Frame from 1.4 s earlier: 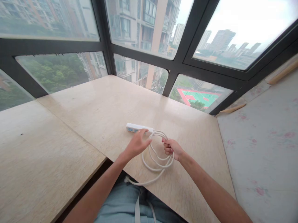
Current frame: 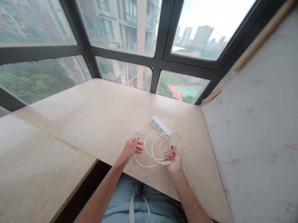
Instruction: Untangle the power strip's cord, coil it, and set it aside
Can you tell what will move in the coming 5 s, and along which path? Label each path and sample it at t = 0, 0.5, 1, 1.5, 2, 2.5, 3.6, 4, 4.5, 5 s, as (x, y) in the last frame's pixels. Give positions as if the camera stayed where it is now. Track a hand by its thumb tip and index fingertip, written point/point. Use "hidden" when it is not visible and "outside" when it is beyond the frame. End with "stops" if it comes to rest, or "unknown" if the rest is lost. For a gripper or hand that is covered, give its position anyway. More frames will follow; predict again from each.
white power strip with cord: (160, 126) (163, 126) (160, 126) (159, 124) (160, 124) (165, 126) (163, 129) (167, 132) (198, 130) (203, 124)
left hand: (139, 142)/(140, 139) (156, 137)/(155, 137) (152, 142)/(154, 141) (155, 143)/(154, 140) (156, 139)/(152, 142) (157, 139)/(156, 139) (164, 159)/(163, 133) (160, 154)/(162, 154) (182, 142)/(183, 141) (184, 134)/(188, 131)
right hand: (172, 145)/(172, 147) (167, 147)/(168, 152) (172, 147)/(175, 146) (156, 133)/(161, 126) (159, 135)/(161, 126) (170, 135)/(163, 126) (167, 138)/(162, 129) (172, 141)/(170, 135) (198, 140)/(200, 135) (199, 129)/(206, 124)

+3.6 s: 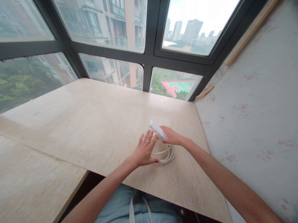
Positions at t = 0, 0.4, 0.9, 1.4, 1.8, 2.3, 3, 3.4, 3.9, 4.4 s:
white power strip with cord: (158, 131) (162, 134) (193, 128) (198, 122) (197, 123) (193, 124) (198, 125) (200, 126) stops
left hand: (161, 164)/(158, 136) (156, 157)/(159, 157) (178, 142)/(179, 140) (179, 133)/(183, 130) (182, 140)/(187, 133) (179, 140)/(183, 132) (180, 140)/(183, 133) (179, 140)/(184, 133) (150, 142)/(147, 145) (141, 141)/(137, 146)
right hand: (163, 140)/(157, 130) (168, 142)/(166, 136) (193, 139)/(195, 133) (194, 127)/(200, 122) (195, 128)/(201, 123) (194, 132)/(194, 125) (197, 132)/(201, 127) (198, 132)/(207, 128) (166, 150)/(168, 159) (160, 149)/(163, 157)

